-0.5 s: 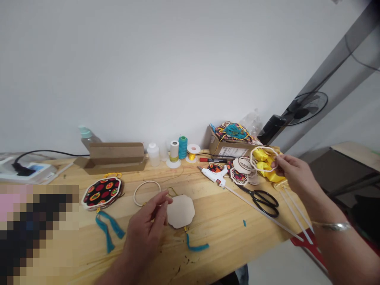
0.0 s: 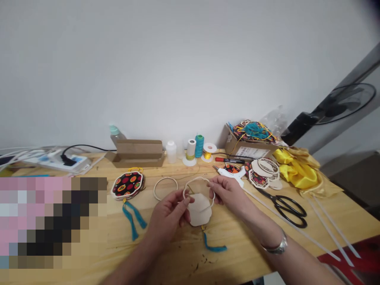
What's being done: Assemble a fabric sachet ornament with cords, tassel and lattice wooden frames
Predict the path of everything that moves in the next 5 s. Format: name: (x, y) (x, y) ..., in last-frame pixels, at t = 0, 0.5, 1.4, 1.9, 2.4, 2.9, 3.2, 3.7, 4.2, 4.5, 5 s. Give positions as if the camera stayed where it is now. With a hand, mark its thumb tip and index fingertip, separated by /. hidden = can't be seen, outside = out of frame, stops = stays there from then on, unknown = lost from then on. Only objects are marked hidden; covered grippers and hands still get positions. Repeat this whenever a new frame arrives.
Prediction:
thin octagonal wooden outline frame: (199, 195) (208, 204) (201, 208) (190, 226) (201, 226) (198, 227) (198, 222) (198, 220) (197, 223) (180, 221) (176, 220)
translucent glue squeeze bottle with green label: (181, 148) (181, 148) (181, 148) (181, 148) (181, 148) (181, 146) (181, 144) (180, 142) (181, 137) (190, 136) (190, 198)
left hand: (188, 196)/(191, 194) (189, 211)/(200, 205) (191, 201)/(190, 201) (192, 208)/(190, 212) (194, 221)/(192, 221) (187, 229)/(189, 223) (189, 227)/(188, 222) (191, 226)/(188, 223) (190, 224)/(191, 219) (188, 204)/(187, 205) (194, 214)/(199, 202)
right hand: (208, 181)/(209, 191) (212, 192)/(210, 189) (208, 196)/(203, 192) (221, 192)/(223, 201) (211, 158)/(208, 154) (170, 154)/(175, 148) (182, 142)/(186, 131) (178, 139)/(180, 121) (181, 131)/(184, 111) (196, 126)/(203, 90) (202, 185)/(206, 143)

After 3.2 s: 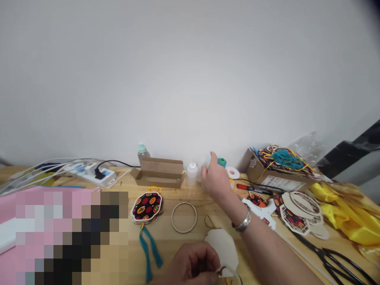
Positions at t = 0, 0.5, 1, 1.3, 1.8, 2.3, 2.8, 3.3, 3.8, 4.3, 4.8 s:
thin octagonal wooden outline frame: (230, 276) (230, 275) (228, 279) (207, 270) (204, 269) (208, 267) (198, 272) outside outside (194, 270) (197, 278)
translucent glue squeeze bottle with green label: (202, 166) (202, 163) (203, 159) (217, 162) (219, 240) (226, 227) (253, 212) (240, 214) (241, 214) (262, 194) (227, 186)
left hand: (219, 282)/(216, 274) (222, 283)/(216, 274) (220, 279)/(220, 270) (217, 248)/(213, 247) (226, 266)/(228, 246) (233, 267)/(231, 254) (210, 252)/(204, 251) (219, 278)/(220, 268) (219, 272)/(218, 258) (204, 235)/(204, 234) (204, 239)/(209, 246)
right hand: (206, 165)/(210, 154) (201, 161)/(204, 142) (205, 153)/(209, 134) (228, 155)/(238, 120) (236, 227)/(242, 177) (231, 251)/(216, 244) (242, 219)/(245, 209) (230, 224)/(233, 217) (231, 223)/(235, 217) (249, 201)/(248, 191) (231, 200)/(219, 182)

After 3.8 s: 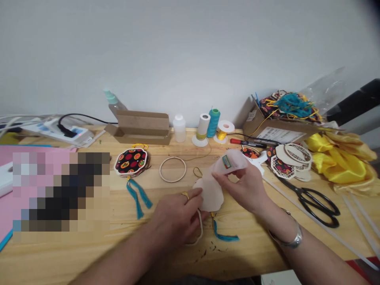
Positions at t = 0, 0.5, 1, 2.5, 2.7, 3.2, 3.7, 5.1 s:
thin octagonal wooden outline frame: (192, 226) (178, 211) (180, 216) (184, 220) (186, 221) (187, 221) (186, 219) (165, 205)
wooden lattice sachet ornament with plain back and teal tassel: (208, 194) (208, 194) (208, 194) (208, 194) (208, 194) (208, 194) (208, 194) (199, 179)
translucent glue squeeze bottle with green label: (228, 164) (255, 142) (216, 138) (186, 135) stops
left hand: (202, 210)/(202, 200) (188, 184)/(189, 183) (188, 187)/(193, 192) (189, 204)/(192, 186) (195, 204)/(195, 187) (200, 209)/(197, 176) (197, 205)/(196, 170) (196, 187)/(201, 164)
right hand: (216, 172)/(221, 166) (238, 150)/(240, 140) (220, 152)/(206, 132) (221, 208)/(213, 181) (219, 208)/(213, 182) (217, 211)/(212, 176) (217, 210)/(210, 181) (205, 208)/(206, 157)

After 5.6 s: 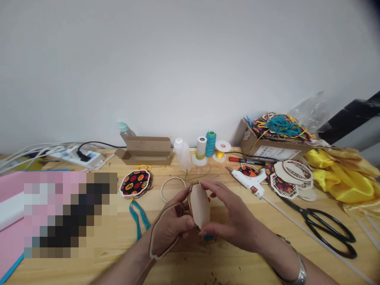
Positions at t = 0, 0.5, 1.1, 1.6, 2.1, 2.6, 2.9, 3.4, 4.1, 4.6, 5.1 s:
thin octagonal wooden outline frame: (166, 230) (166, 231) (166, 231) (166, 233) (166, 234) (164, 230) (166, 231) (172, 234) (174, 241) (168, 232) (162, 228)
wooden lattice sachet ornament with plain back and teal tassel: (199, 207) (199, 208) (199, 209) (200, 211) (201, 211) (202, 211) (205, 205) (201, 211) (204, 215) (201, 210) (199, 203)
left hand: (195, 221)/(199, 185) (196, 223)/(199, 186) (198, 224)/(199, 187) (198, 231)/(199, 186) (201, 230)/(199, 187) (191, 219)/(206, 207) (193, 200)/(198, 193) (191, 200)/(194, 198) (194, 205)/(196, 214) (192, 197)/(194, 208) (189, 193)/(191, 205)
right hand: (202, 234)/(202, 183) (203, 235)/(202, 186) (203, 238)/(202, 186) (203, 240)/(200, 187) (204, 241)/(200, 190) (210, 193)/(203, 193) (212, 193)/(212, 192) (209, 205)/(203, 203) (211, 207)/(217, 212) (213, 190)/(214, 207) (211, 196)/(215, 208)

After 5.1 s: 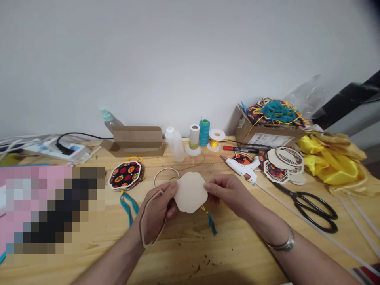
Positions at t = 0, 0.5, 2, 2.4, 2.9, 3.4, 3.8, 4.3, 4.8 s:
thin octagonal wooden outline frame: (153, 219) (157, 225) (155, 229) (159, 230) (158, 229) (155, 228) (156, 228) (157, 228) (148, 225)
wooden lattice sachet ornament with plain back and teal tassel: (191, 192) (191, 189) (191, 199) (193, 201) (193, 203) (192, 202) (192, 202) (192, 202) (189, 193)
left hand: (180, 184)/(183, 195) (189, 192)/(183, 174) (189, 212)/(190, 175) (194, 216)/(192, 180) (195, 217)/(196, 181) (193, 216)/(195, 182) (193, 218)/(196, 181) (194, 219)/(194, 180) (179, 201)/(189, 179)
right hand: (202, 185)/(207, 197) (201, 194)/(197, 172) (190, 233)/(187, 178) (193, 229)/(187, 181) (195, 231)/(188, 183) (196, 233)/(188, 182) (195, 230)/(188, 182) (194, 225)/(188, 183) (201, 199)/(199, 169)

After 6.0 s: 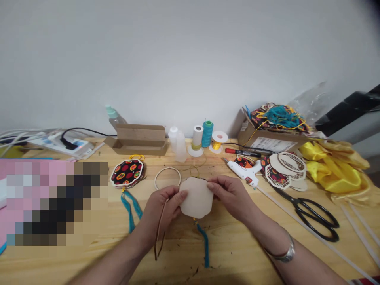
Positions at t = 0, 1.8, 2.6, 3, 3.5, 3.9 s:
thin octagonal wooden outline frame: (161, 229) (153, 230) (162, 229) (165, 229) (183, 211) (187, 205)
left hand: (190, 190)/(188, 200) (194, 199)/(191, 214) (191, 196)/(188, 203) (188, 197)/(187, 200) (181, 194)/(181, 182) (182, 190)/(182, 183)
right hand: (207, 184)/(204, 189) (204, 189)/(204, 194) (205, 188)/(204, 184) (207, 189)/(206, 181) (206, 188)/(204, 187) (201, 194)/(198, 194)

